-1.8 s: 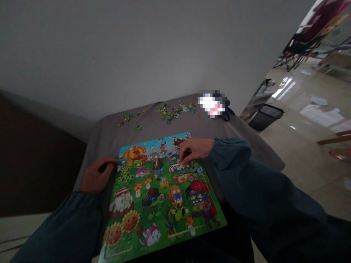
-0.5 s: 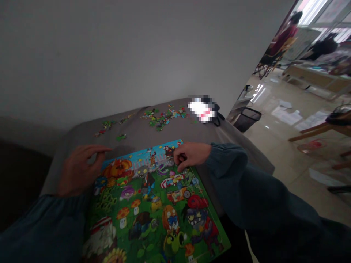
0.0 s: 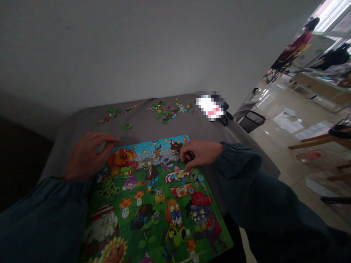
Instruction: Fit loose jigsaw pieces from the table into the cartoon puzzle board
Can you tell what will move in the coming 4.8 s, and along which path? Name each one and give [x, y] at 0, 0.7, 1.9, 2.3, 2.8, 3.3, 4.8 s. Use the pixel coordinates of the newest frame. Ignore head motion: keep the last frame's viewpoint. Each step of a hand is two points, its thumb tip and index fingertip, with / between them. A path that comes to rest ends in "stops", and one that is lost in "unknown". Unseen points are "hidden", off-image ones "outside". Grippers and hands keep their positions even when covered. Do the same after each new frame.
left hand: [113, 142]/[119, 141] [114, 142]/[120, 142] [115, 142]/[120, 142] [114, 142]/[120, 142] [111, 142]/[117, 143] [113, 142]/[120, 142] [148, 159]/[149, 154]
right hand: [185, 172]/[184, 163] [189, 175]/[185, 164] [183, 177]/[177, 160] [182, 141]/[181, 135] [187, 116]/[186, 106] [180, 113]/[178, 109] [154, 165]/[152, 155]

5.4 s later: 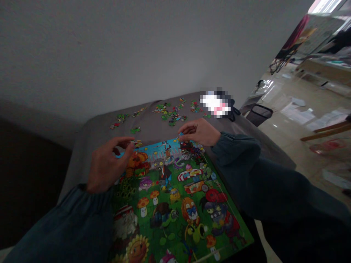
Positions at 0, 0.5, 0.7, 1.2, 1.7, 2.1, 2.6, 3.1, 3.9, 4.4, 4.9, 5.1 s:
blue jigsaw piece: [180, 134] [159, 144] [156, 147] [155, 154] [157, 152] hidden hidden hidden hidden hidden hidden hidden
multicoloured jigsaw piece: [138, 144] [137, 143] [136, 143] [137, 144] [143, 146] [160, 155] [187, 171] [184, 175] [186, 175] stops
left hand: [133, 145]/[133, 140] [132, 144]/[134, 137] [132, 144]/[134, 138] [133, 145]/[135, 139] [139, 144]/[139, 141] [157, 154]/[156, 152] [149, 155]/[152, 151] stops
right hand: [178, 141]/[177, 136] [162, 144]/[159, 144] [158, 148]/[155, 150] [160, 159]/[155, 154] [160, 160]/[155, 153] [164, 159]/[160, 156] [189, 173]/[184, 174] [187, 178]/[181, 176] [188, 175]/[176, 159] [185, 136]/[183, 128] [216, 114]/[212, 103] [213, 113]/[209, 104]

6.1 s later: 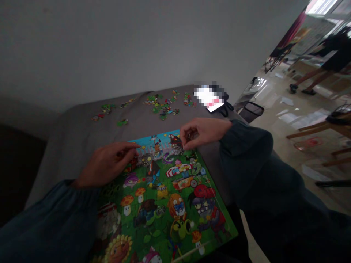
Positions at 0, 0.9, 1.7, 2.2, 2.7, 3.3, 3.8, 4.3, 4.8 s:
green jigsaw piece: [184, 150] [171, 181] [166, 185] [170, 185] stops
left hand: [135, 152]/[138, 148] [158, 191]/[161, 164] [161, 192]/[164, 158] [161, 191]/[160, 148] [162, 191]/[161, 151] [164, 192]/[162, 154] [165, 185]/[163, 153] [162, 185]/[161, 157] [167, 196]/[162, 155]
right hand: [185, 151]/[184, 147] [176, 179]/[171, 180] [169, 186]/[164, 186] [166, 181]/[164, 170] [172, 185]/[167, 171] [173, 185]/[165, 171] [173, 185]/[165, 171] [169, 182]/[165, 171] [168, 183]/[165, 170]

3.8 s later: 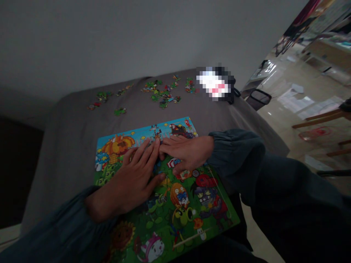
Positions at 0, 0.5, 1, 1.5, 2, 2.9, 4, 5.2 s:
bunch of loose jigsaw pieces: [162, 93] [162, 93] [162, 93] [162, 93] [162, 93] [162, 93] [169, 95] [175, 96]
left hand: [165, 175]/[162, 143] [162, 175]/[161, 147] [167, 186]/[162, 145] [160, 184]/[155, 141] [160, 183]/[156, 141] [110, 129]/[113, 120] [168, 92]/[163, 85] [183, 94]/[182, 89]
right hand: [174, 175]/[166, 161] [170, 172]/[165, 161] [169, 173]/[165, 160] [170, 174]/[163, 159] [168, 175]/[160, 159] [167, 114]/[164, 114] [186, 97]/[185, 86] [192, 89]/[187, 85]

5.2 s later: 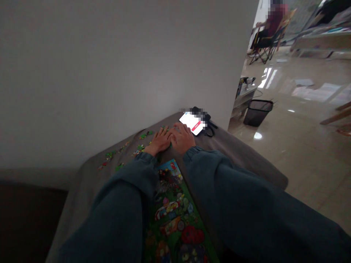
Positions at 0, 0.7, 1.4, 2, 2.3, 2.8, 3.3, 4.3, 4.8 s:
bunch of loose jigsaw pieces: [161, 144] [160, 150] [151, 155] stops
left hand: [171, 137]/[171, 131] [165, 129]/[164, 124] [134, 143]/[136, 138] [127, 170]/[129, 158] [125, 147]/[127, 142] [119, 155]/[125, 151] [100, 167]/[106, 160] [105, 165]/[106, 156] [117, 155]/[112, 155]
right hand: [173, 136]/[169, 132] [174, 136]/[170, 136] [172, 143]/[167, 144] [172, 143]/[168, 146] [172, 143]/[168, 146] [174, 143]/[169, 145] stops

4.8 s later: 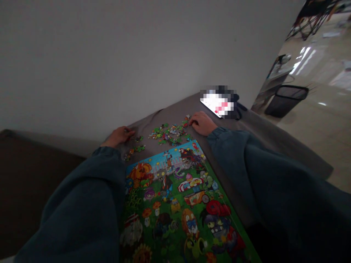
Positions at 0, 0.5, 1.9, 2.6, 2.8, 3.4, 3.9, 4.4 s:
white-backed jigsaw piece: hidden hidden [120, 160] [118, 163] [115, 161] [170, 173] [196, 189] [192, 192]
zombie-face jigsaw piece: hidden hidden hidden hidden hidden [157, 181] [160, 167] [159, 169]
left hand: [134, 132]/[130, 132] [133, 139]/[129, 139] [122, 162]/[118, 160] [122, 168]/[115, 166] [116, 167]/[108, 165] [167, 178]/[161, 182] [170, 174]/[167, 180] [166, 176]/[165, 182]
right hand: [194, 123]/[189, 126] [194, 124]/[189, 126] [194, 124]/[188, 125] [194, 124]/[189, 125] [193, 123]/[188, 125] [174, 180]/[171, 173] [201, 204]/[199, 192] [195, 198]/[187, 197]

